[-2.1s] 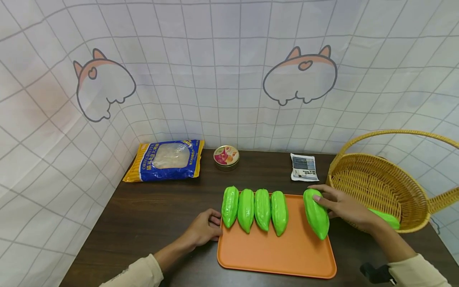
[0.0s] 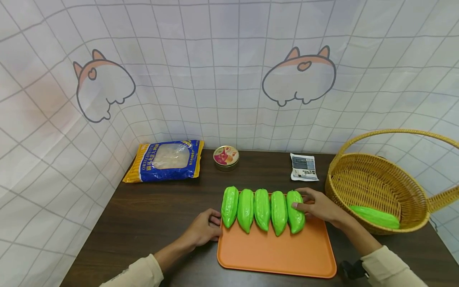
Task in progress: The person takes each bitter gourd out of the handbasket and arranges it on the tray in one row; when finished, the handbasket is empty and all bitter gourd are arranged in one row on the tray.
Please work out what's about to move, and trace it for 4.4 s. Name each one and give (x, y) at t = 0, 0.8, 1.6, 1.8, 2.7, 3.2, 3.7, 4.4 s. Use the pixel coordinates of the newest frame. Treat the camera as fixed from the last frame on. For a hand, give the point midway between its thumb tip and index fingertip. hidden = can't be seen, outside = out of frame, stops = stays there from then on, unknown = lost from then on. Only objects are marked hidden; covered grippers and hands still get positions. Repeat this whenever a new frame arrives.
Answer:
green bitter gourd: (375, 217) (375, 217) (375, 217) (375, 217) (384, 202) stops
right hand: (290, 195) (303, 187) (343, 185) (343, 187) (361, 172) (367, 178) (367, 186) (367, 188)

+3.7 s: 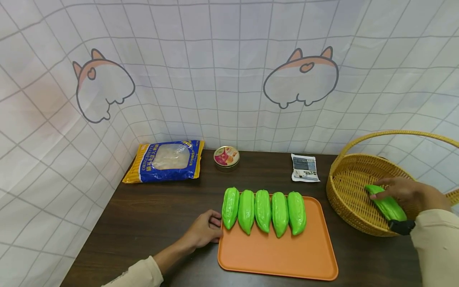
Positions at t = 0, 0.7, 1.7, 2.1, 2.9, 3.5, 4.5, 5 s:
green bitter gourd: (387, 204) (385, 205) (383, 194) (382, 189) (383, 190) (369, 190) (342, 197) (334, 204)
right hand: (368, 187) (369, 189) (370, 178) (371, 174) (367, 175) (359, 178) (340, 190) (333, 195)

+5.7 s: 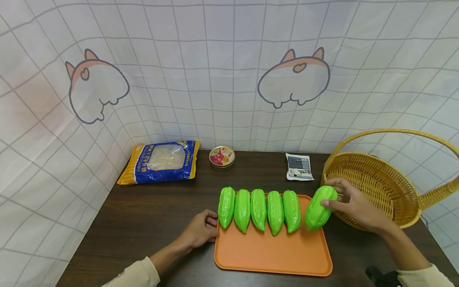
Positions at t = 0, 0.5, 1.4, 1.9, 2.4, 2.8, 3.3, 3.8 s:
green bitter gourd: (321, 208) (317, 213) (313, 216) (312, 217) (311, 218) (310, 217) (310, 214) hidden
right hand: (319, 191) (308, 193) (302, 195) (303, 195) stops

